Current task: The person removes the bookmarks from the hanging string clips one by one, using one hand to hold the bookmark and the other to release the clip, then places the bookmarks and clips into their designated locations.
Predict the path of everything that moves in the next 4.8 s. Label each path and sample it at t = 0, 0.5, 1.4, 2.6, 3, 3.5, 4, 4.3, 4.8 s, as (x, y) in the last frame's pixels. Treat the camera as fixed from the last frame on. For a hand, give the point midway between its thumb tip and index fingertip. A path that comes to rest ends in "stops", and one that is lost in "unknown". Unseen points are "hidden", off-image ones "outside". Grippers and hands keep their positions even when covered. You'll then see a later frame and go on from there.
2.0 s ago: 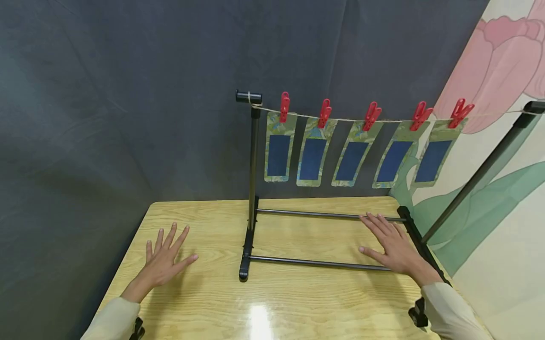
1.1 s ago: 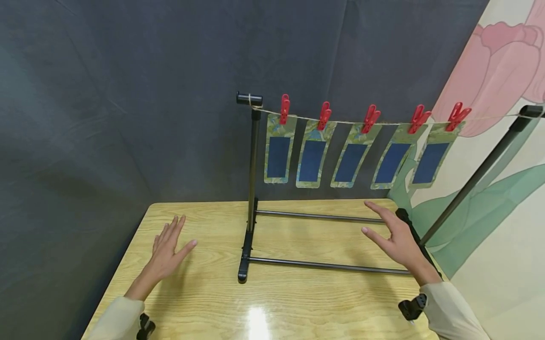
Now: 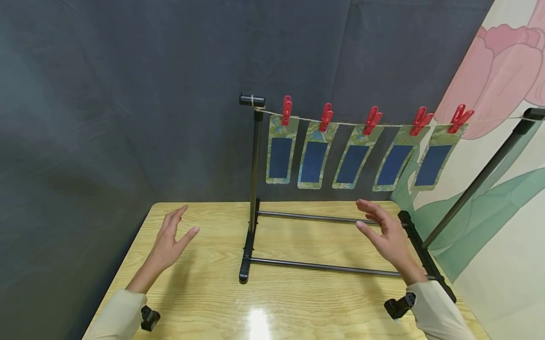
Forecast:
left hand: (198, 218) (198, 211) (200, 197) (208, 180) (212, 172) (218, 160) (226, 150) (232, 144) (240, 139)
right hand: (365, 213) (358, 213) (342, 211) (326, 204) (322, 200) (316, 195) (313, 191) (309, 189) (306, 184)

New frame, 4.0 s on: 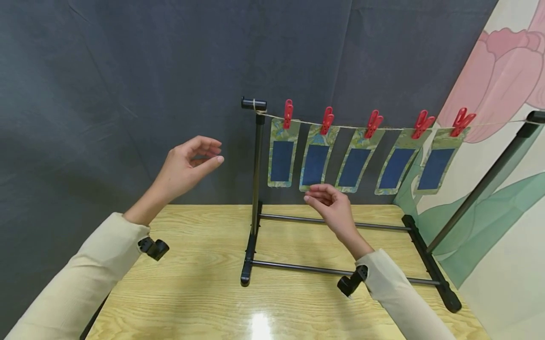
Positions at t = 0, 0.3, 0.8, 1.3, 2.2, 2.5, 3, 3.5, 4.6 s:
left hand: (227, 153) (234, 147) (241, 142) (248, 133) (262, 117) (267, 109) (272, 102) (283, 101) (297, 103)
right hand: (314, 193) (311, 191) (307, 186) (304, 183) (300, 182) (298, 182) (295, 182) stops

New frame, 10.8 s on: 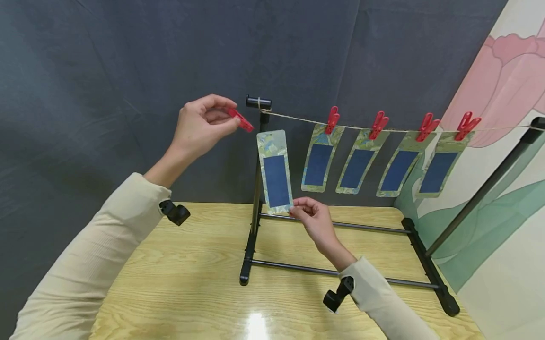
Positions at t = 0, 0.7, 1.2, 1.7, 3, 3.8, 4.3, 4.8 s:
blue bookmark with green border: (275, 173) (266, 178) (261, 181) (256, 182) (246, 187) (244, 197) (243, 200) (240, 204)
red plastic clothespin: (241, 120) (219, 124) (206, 128) (196, 137) (179, 161) (175, 175) (172, 182) (170, 190)
left hand: (243, 115) (219, 126) (208, 131) (199, 140) (183, 165) (179, 179) (176, 186) (172, 194)
right hand: (297, 207) (289, 212) (284, 214) (279, 215) (270, 219) (266, 226) (265, 230) (260, 234)

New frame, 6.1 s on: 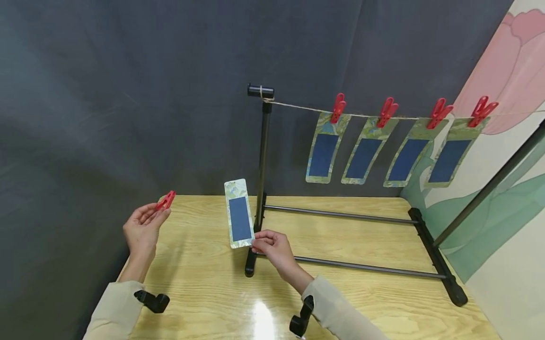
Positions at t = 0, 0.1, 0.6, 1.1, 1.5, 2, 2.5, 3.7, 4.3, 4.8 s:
blue bookmark with green border: (239, 214) (239, 215) (238, 216) (237, 220) (235, 224) (235, 227) (232, 230) (227, 239) stops
red plastic clothespin: (166, 201) (166, 202) (166, 208) (164, 212) (162, 217) (163, 225) (163, 229) (165, 244) (167, 250) (169, 252)
left hand: (170, 207) (170, 208) (169, 212) (168, 217) (166, 222) (166, 230) (167, 236) (168, 250) (171, 257) (170, 259)
right hand: (258, 240) (258, 241) (257, 243) (254, 246) (253, 249) (251, 253) (248, 256) (242, 263) stops

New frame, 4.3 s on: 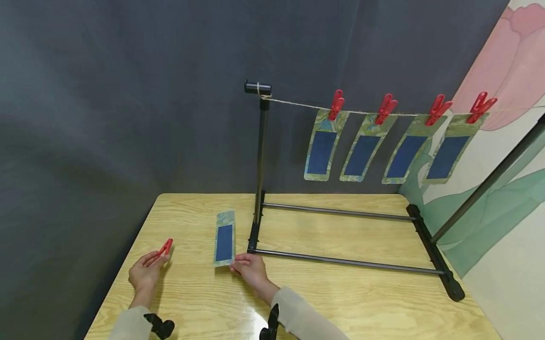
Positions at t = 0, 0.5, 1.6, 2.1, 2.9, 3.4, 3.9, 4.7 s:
left hand: (169, 255) (169, 258) (170, 262) (171, 262) (171, 262) (171, 262) (161, 252) (167, 233)
right hand: (238, 262) (237, 262) (237, 265) (237, 269) (236, 270) (237, 268) (240, 259) (246, 245)

